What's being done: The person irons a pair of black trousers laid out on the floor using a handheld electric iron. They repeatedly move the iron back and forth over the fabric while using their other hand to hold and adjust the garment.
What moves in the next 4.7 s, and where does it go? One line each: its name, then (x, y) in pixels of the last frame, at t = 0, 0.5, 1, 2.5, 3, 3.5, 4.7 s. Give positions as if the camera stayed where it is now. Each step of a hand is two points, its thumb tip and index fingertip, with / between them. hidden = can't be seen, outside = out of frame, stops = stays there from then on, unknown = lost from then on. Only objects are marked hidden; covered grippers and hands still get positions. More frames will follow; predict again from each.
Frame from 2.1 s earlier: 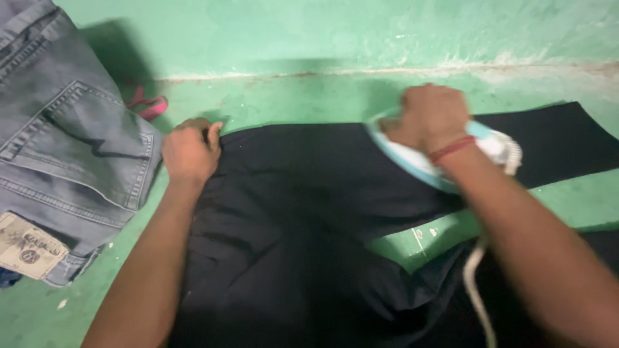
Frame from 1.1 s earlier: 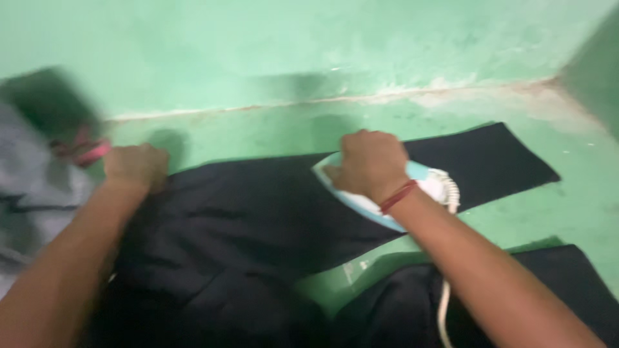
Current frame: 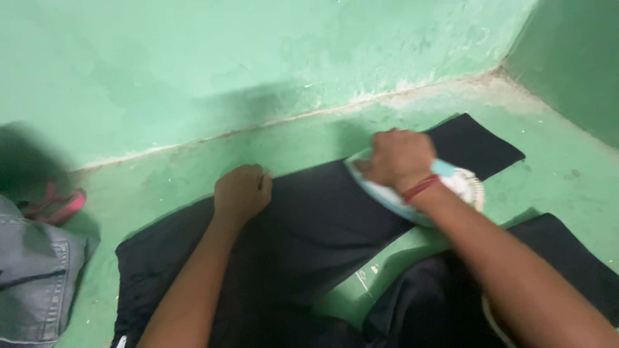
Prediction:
white and teal electric iron: (416, 189) (469, 162) (496, 160) (508, 159) (499, 160) (414, 195) (372, 199)
right hand: (355, 166)/(385, 160) (414, 144)/(441, 131) (436, 137)/(469, 134) (453, 138)/(486, 134) (435, 144)/(462, 131) (346, 186)/(386, 183) (298, 195)/(343, 195)

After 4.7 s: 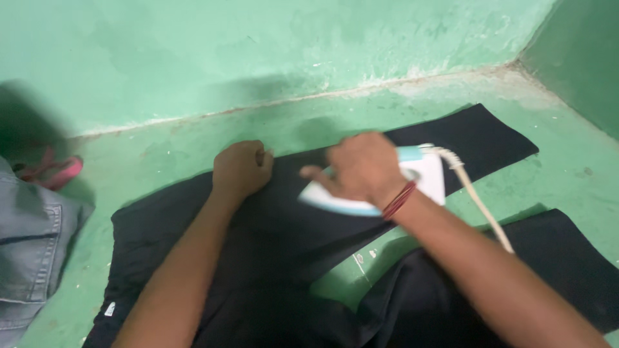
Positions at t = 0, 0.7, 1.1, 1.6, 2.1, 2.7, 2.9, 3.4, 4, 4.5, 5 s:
white and teal electric iron: (379, 184) (456, 136) (416, 161) (360, 184) (439, 141) (333, 189) (375, 165) (451, 135) (345, 191) (462, 135) (374, 172)
right hand: (304, 174)/(350, 178) (410, 133)/(428, 119) (355, 143)/(399, 158) (294, 172)/(333, 172) (392, 129)/(415, 128) (278, 176)/(299, 172) (324, 150)/(347, 146) (408, 121)/(427, 120) (288, 181)/(313, 178) (418, 114)/(441, 119) (317, 158)/(348, 156)

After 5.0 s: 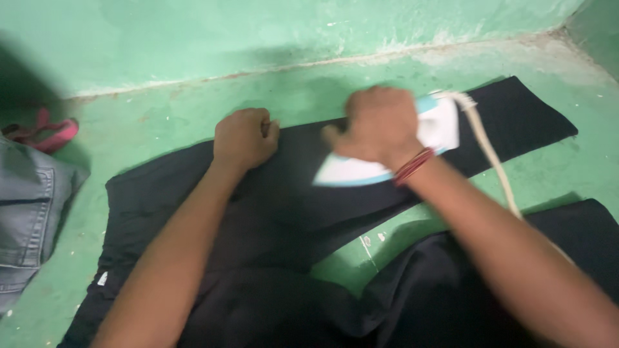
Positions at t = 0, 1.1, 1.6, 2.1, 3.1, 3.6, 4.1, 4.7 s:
white and teal electric iron: (391, 147) (480, 108) (478, 111) (470, 116) (501, 113) (500, 113) (452, 139) (393, 155)
right hand: (328, 129)/(362, 128) (435, 87)/(457, 91) (434, 88)/(457, 94) (422, 95)/(446, 98) (465, 88)/(488, 96) (462, 86)/(484, 91) (396, 116)/(422, 122) (331, 136)/(363, 140)

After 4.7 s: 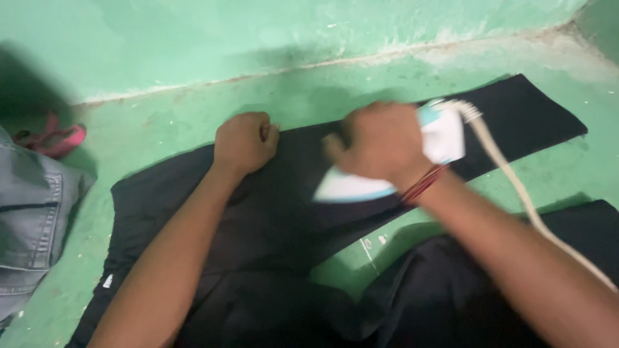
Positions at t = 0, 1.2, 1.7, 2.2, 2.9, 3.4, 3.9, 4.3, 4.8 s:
white and teal electric iron: (393, 160) (422, 120) (467, 119) (337, 144) (459, 125) (409, 186) (528, 125) (450, 159) (375, 196)
left hand: (276, 128)/(263, 138) (269, 124)/(259, 139) (282, 133)/(262, 139) (271, 130)/(259, 140) (275, 127)/(260, 140) (274, 126)/(259, 138) (284, 127)/(259, 138) (288, 134)/(261, 139) (284, 134)/(258, 141)
right hand: (331, 141)/(363, 145) (370, 95)/(399, 103) (418, 88)/(445, 98) (275, 119)/(300, 119) (407, 116)/(426, 98) (343, 172)/(377, 167) (480, 112)/(497, 102) (400, 151)/(430, 151) (312, 188)/(340, 186)

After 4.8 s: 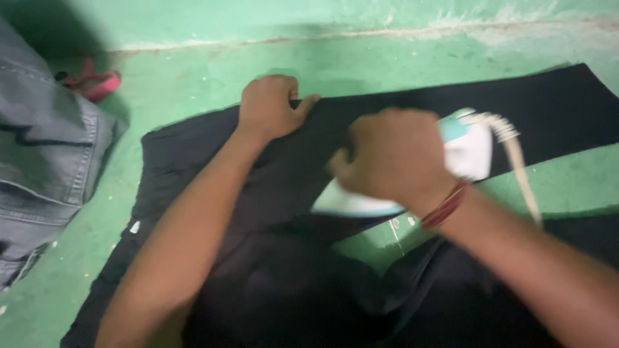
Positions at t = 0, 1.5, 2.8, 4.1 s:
white and teal electric iron: (406, 172) (464, 98) (300, 173) (318, 134)
left hand: (316, 100)/(288, 104) (300, 80)/(281, 97) (198, 112)/(186, 117) (224, 125)/(221, 124)
right hand: (340, 156)/(369, 158) (412, 66)/(436, 65) (252, 193)/(266, 161) (262, 128)/(292, 116)

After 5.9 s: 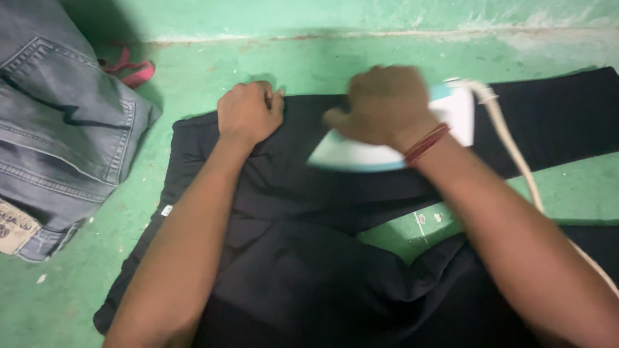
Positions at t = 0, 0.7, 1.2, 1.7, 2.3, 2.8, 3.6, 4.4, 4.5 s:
white and teal electric iron: (397, 133) (468, 111) (373, 152) (483, 113) (378, 156) (479, 115) (414, 143) (396, 149) (397, 148)
right hand: (332, 114)/(371, 115) (411, 74)/(445, 80) (305, 137)/(342, 135) (425, 78)/(464, 94) (315, 141)/(352, 142) (422, 83)/(455, 92) (356, 122)/(391, 126) (334, 130)/(369, 132) (339, 134)/(377, 135)

